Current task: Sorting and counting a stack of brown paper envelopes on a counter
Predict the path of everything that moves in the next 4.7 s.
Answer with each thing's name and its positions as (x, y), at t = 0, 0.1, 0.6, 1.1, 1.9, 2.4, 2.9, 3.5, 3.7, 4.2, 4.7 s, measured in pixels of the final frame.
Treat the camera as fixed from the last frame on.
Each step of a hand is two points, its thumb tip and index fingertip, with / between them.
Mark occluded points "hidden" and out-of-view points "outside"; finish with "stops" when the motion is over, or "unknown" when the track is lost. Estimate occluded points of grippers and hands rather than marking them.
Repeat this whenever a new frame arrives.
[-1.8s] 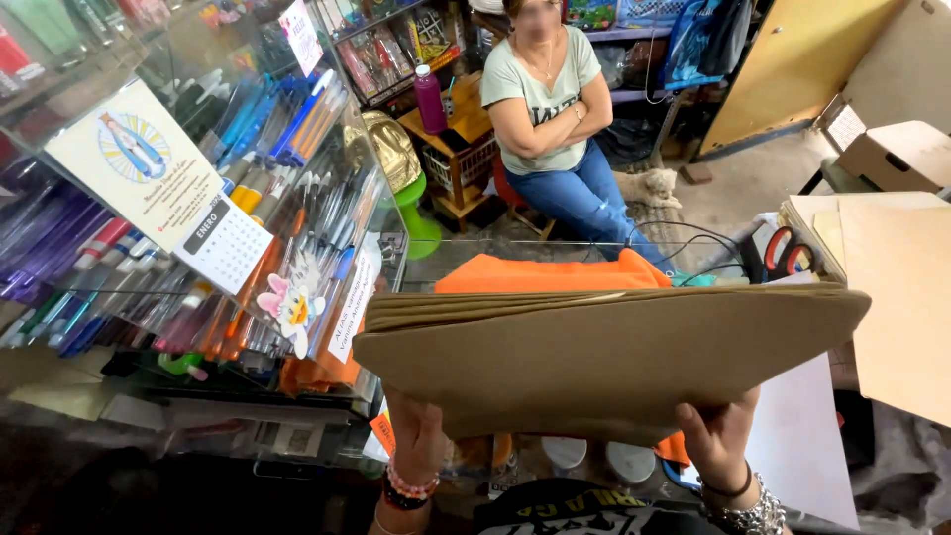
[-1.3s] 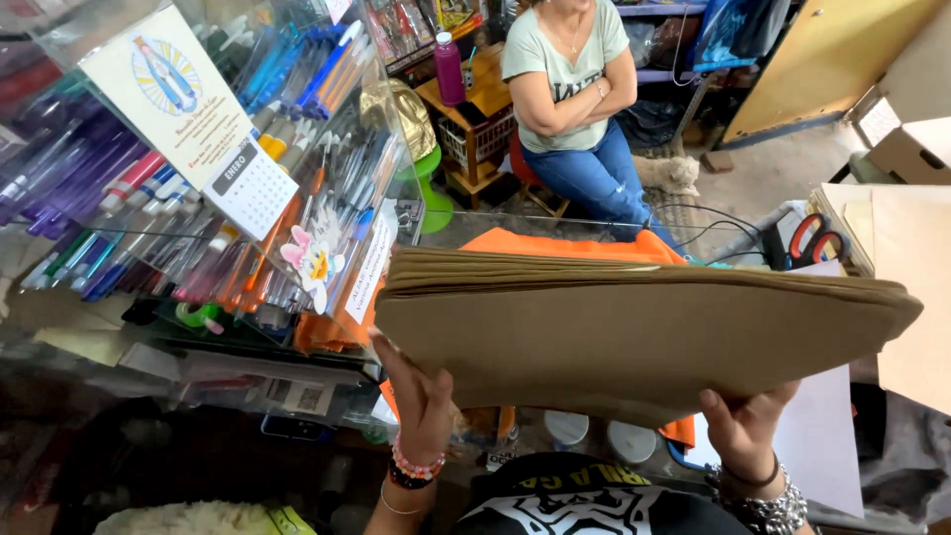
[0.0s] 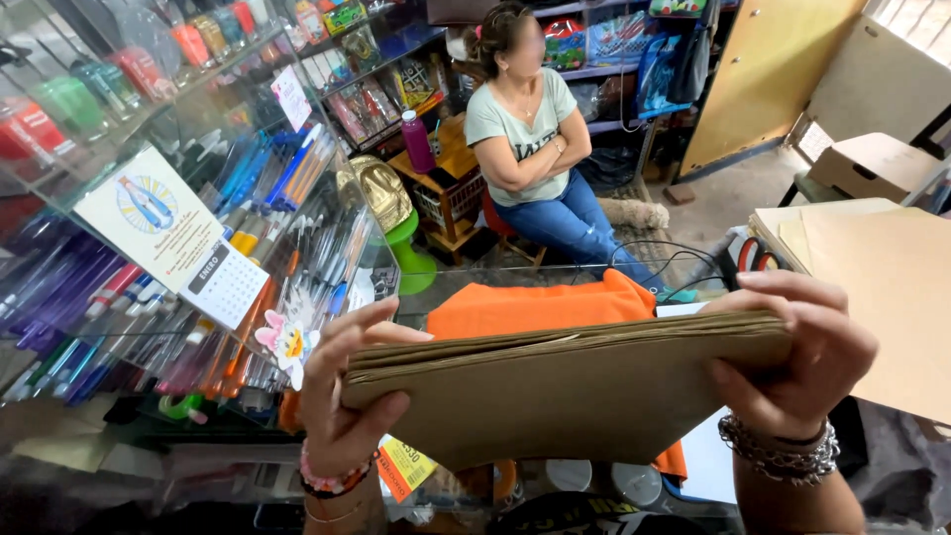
stack of brown paper envelopes: (562, 392) (560, 389) (554, 292) (527, 349) (527, 353) (528, 346) (526, 356) (523, 344) (521, 337) (520, 340) (521, 346)
left hand: (399, 392)/(358, 333) (417, 413)/(343, 350) (454, 408)/(428, 399) (459, 413)/(432, 406) (469, 501)/(450, 411) (542, 499)/(544, 430) (527, 489)/(556, 450) (520, 463)/(517, 452) (523, 442)/(516, 431) (534, 428)/(496, 420) (533, 426)/(497, 420)
right hand: (716, 363)/(785, 309) (706, 377)/(774, 297) (635, 364)/(642, 337) (607, 363)/(606, 352) (646, 507)/(662, 490) (625, 493)/(606, 427) (597, 479)/(592, 452) (617, 449)/(604, 427) (615, 428)/(600, 407) (605, 420)/(592, 403) (613, 432)/(606, 406)

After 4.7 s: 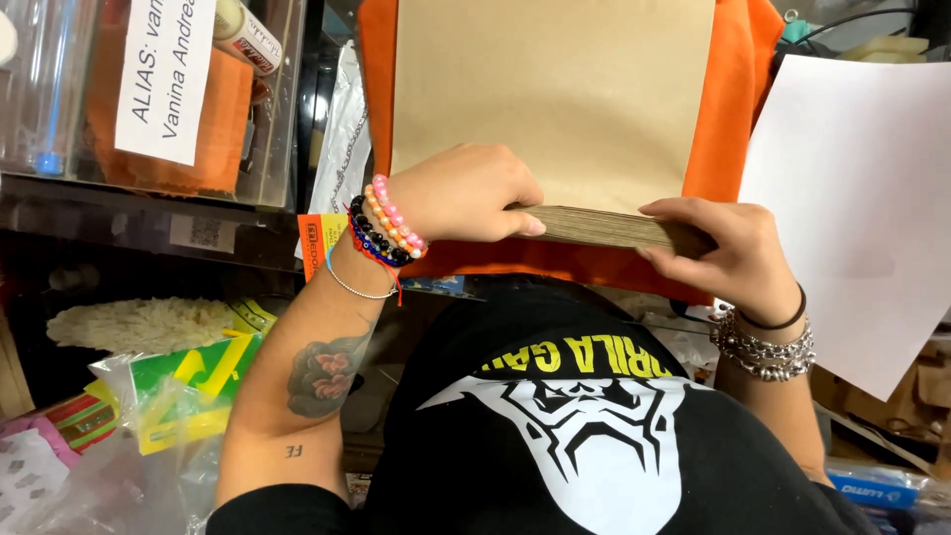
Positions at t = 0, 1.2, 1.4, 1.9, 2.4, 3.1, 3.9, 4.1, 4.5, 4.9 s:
stack of brown paper envelopes: (550, 92) (549, 113) (551, 114) stops
left hand: (538, 228)/(487, 213) (534, 230)/(488, 222) (534, 232)/(486, 220) (536, 230)/(489, 221) (536, 229)/(492, 223) (537, 225)/(492, 217) (538, 222)/(491, 211) (537, 220)/(489, 208) (540, 205)/(493, 174) (540, 202)/(493, 170)
right hand: (646, 251)/(651, 216) (553, 309)/(569, 239) (561, 292)/(570, 238) (575, 276)/(569, 236) (588, 266)/(584, 235) (566, 273)/(559, 236) (588, 261)/(578, 245) (582, 250)/(584, 239) (593, 228)/(584, 216) (589, 234)/(585, 215)

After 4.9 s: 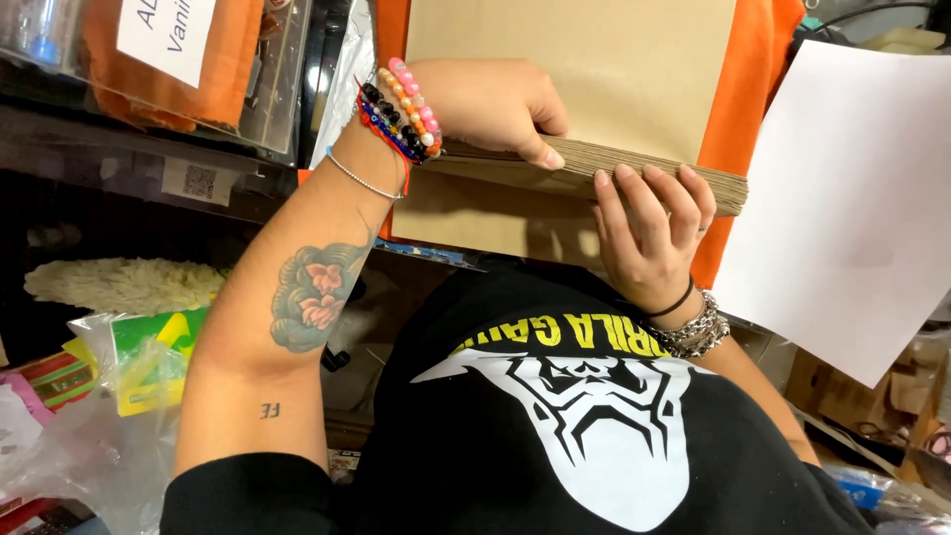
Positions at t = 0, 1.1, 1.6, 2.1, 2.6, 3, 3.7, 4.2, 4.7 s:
left hand: (553, 164)/(509, 126) (548, 172)/(505, 147) (549, 179)/(504, 161) (546, 174)/(526, 167) (548, 178)/(515, 168) (546, 179)/(511, 170) (546, 184)/(514, 174) (546, 182)/(512, 174) (547, 184)/(538, 177)
right hand: (602, 198)/(599, 178) (612, 197)/(594, 182) (611, 194)/(593, 183) (553, 249)/(594, 191) (600, 206)/(591, 192) (607, 201)/(589, 197) (605, 204)/(586, 200) stops

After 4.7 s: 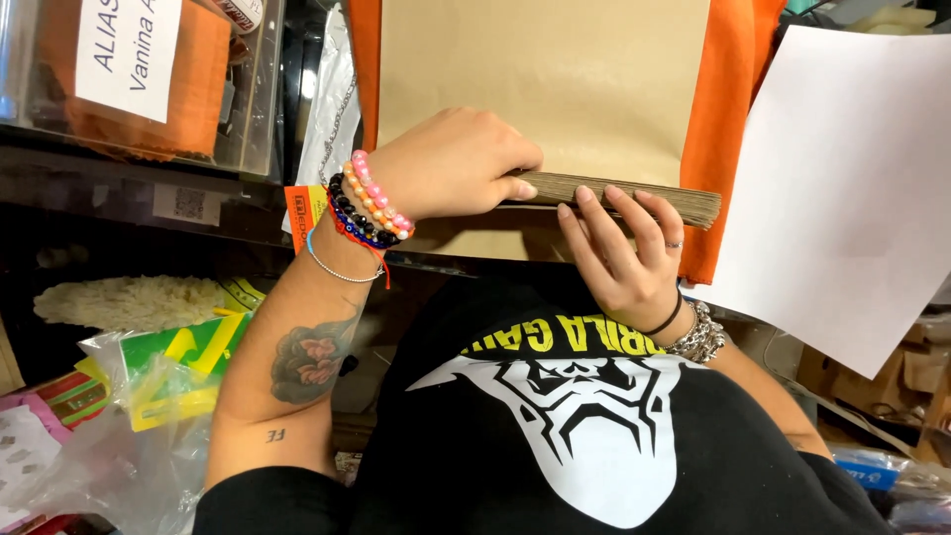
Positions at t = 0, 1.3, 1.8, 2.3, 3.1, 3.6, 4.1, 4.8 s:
stack of brown paper envelopes: (539, 83) (525, 34) (503, 60) (478, 40) (456, 26) (458, 41) stops
left hand: (527, 192)/(518, 184) (430, 197)/(346, 157) (464, 232)/(366, 150) (467, 229)/(386, 162) (458, 244)/(403, 181) (449, 241)/(404, 186) (430, 244)/(416, 207) (453, 244)/(425, 222)
right hand: (582, 216)/(559, 211) (557, 217)/(549, 201) (479, 273)/(467, 203) (447, 238)/(409, 181) (453, 235)/(451, 190) stops

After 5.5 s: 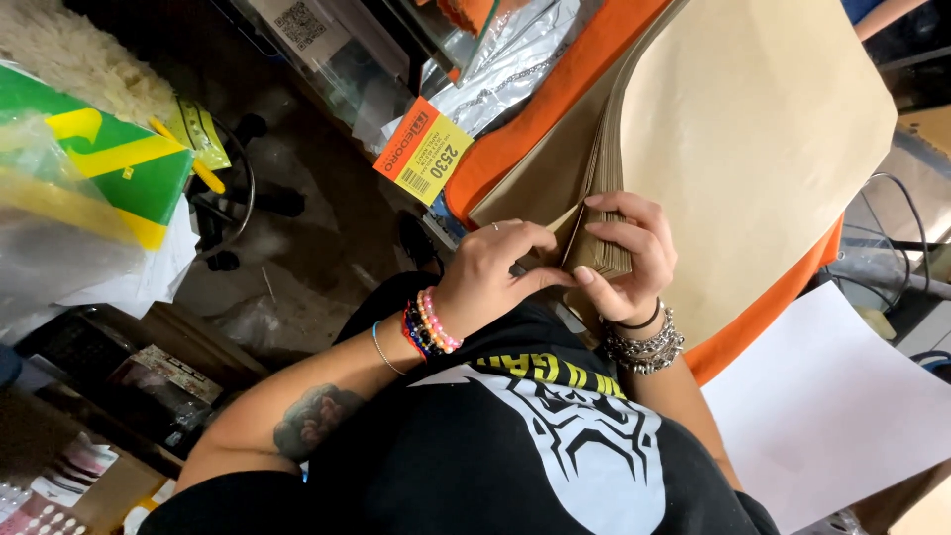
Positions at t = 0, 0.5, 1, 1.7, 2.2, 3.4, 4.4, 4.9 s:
left hand: (573, 278)/(557, 249) (584, 270)/(561, 245) (557, 242)/(568, 240) (559, 245)/(558, 243) (535, 230)/(554, 196) (569, 253)/(574, 232) (537, 224)/(560, 202) (565, 240)/(567, 224)
right hand: (580, 271)/(595, 227) (560, 266)/(585, 223) (557, 265)/(583, 224) (565, 265)/(592, 227) (568, 268)/(594, 228) (567, 264)/(590, 222) (567, 263)/(594, 225) (558, 261)/(584, 221)

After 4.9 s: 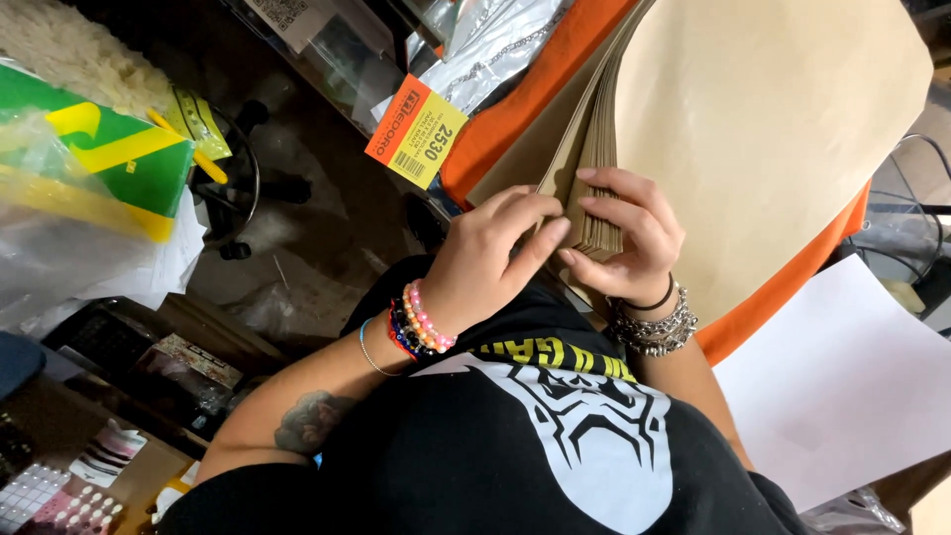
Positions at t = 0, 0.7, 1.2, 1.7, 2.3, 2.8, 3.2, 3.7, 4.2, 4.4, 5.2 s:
left hand: (562, 225)/(564, 207) (555, 231)/(560, 224) (575, 238)/(558, 225) (567, 237)/(559, 208) (549, 219)/(560, 201) (528, 209)/(547, 175) (558, 222)/(560, 218) (548, 217)/(554, 209) (581, 249)/(557, 216) (580, 249)/(560, 216) (548, 220)/(565, 208)

